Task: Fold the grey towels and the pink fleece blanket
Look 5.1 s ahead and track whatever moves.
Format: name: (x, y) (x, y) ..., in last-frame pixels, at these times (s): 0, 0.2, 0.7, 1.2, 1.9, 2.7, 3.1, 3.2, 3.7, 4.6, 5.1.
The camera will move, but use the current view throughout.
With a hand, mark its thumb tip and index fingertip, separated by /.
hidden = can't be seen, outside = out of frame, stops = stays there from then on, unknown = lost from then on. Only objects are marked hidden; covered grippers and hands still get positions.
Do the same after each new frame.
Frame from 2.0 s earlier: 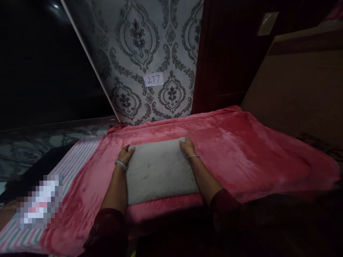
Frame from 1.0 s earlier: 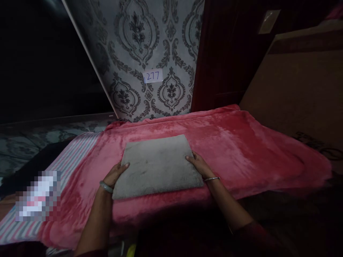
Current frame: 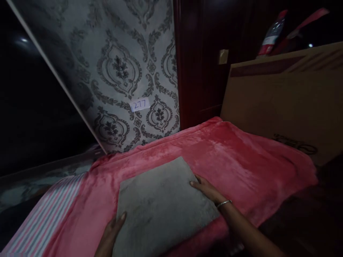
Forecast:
folded grey towel: (160, 207) (160, 201) (165, 219) (156, 212) (162, 211) (167, 208) (167, 208) (167, 208) (167, 208) (163, 208) (163, 208)
left hand: (126, 211)/(130, 204) (126, 209)/(126, 202) (129, 213)/(131, 208) (113, 207)/(116, 197) (151, 248)/(148, 234) (167, 193)/(155, 181) (138, 225)/(125, 215) (142, 224)/(129, 212) (193, 235)/(183, 208) outside/(128, 251) (154, 233)/(144, 223)
right hand: (190, 183)/(185, 178) (190, 182)/(184, 176) (191, 187)/(185, 178) (179, 162)/(175, 158) (171, 164)/(174, 166) (154, 172)/(149, 167) (155, 171)/(150, 166) (158, 171)/(152, 165) (169, 181)/(164, 172) (168, 162)/(168, 161) unknown

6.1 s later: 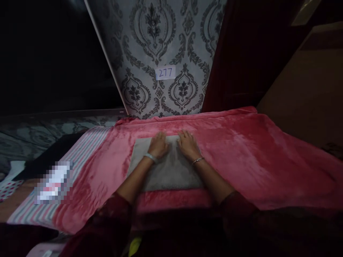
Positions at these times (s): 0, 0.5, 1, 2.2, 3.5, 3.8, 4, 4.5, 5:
folded grey towel: (166, 164) (166, 164) (166, 164) (166, 164) (181, 167) (179, 165) (179, 164) (180, 159) (192, 164)
left hand: (166, 145)/(164, 135) (154, 143)/(150, 138) (171, 162)/(169, 150) (136, 156)/(135, 158) (146, 150)/(151, 151) (154, 147)/(158, 146) (163, 142)/(167, 142) (168, 142)/(171, 141) (172, 150)/(175, 148)
right hand: (179, 142)/(178, 134) (177, 147)/(175, 140) (179, 158)/(177, 147) (196, 153)/(194, 150) (221, 167)/(223, 163) (211, 175)/(209, 172) (204, 173)/(206, 163) (204, 165)/(208, 153) (218, 162)/(217, 156)

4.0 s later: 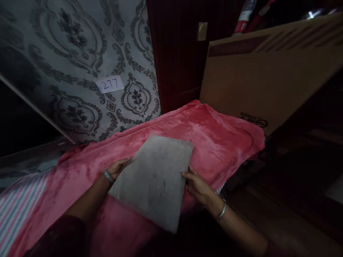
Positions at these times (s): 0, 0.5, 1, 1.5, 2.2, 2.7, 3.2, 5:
folded grey towel: (156, 178) (155, 174) (168, 172) (169, 170) (170, 168) (170, 168) (170, 168) hidden
left hand: (133, 161)/(138, 159) (138, 160)/(141, 157) (146, 166)/(148, 163) (149, 161)/(150, 159) (189, 196)/(190, 172) (188, 211)/(195, 193) (141, 181)/(140, 170) unknown
right hand: (181, 174)/(180, 163) (179, 167)/(178, 153) (189, 158)/(186, 153) (188, 163)/(186, 154) (177, 149)/(171, 142) (171, 154)/(165, 146) (154, 212)/(141, 211) unknown

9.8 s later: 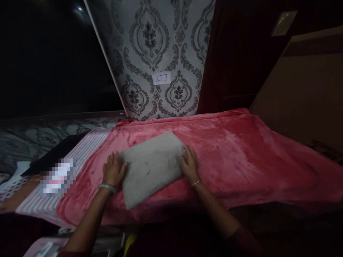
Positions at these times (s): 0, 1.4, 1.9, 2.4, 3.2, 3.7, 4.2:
folded grey towel: (152, 166) (153, 163) (171, 162) (176, 160) hidden hidden outside
left hand: (125, 163)/(117, 153) (150, 137)/(148, 138) (154, 147)/(156, 143) (171, 141)/(170, 126) unknown
right hand: (181, 158)/(182, 147) (178, 154)/(179, 150) (193, 155)/(191, 153) (220, 156)/(219, 146) unknown

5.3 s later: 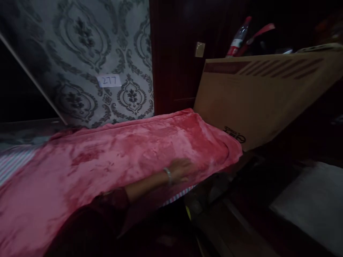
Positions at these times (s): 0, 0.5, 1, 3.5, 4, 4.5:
pink fleece blanket: (115, 164) (130, 149) (133, 152) (158, 167) (161, 168) hidden

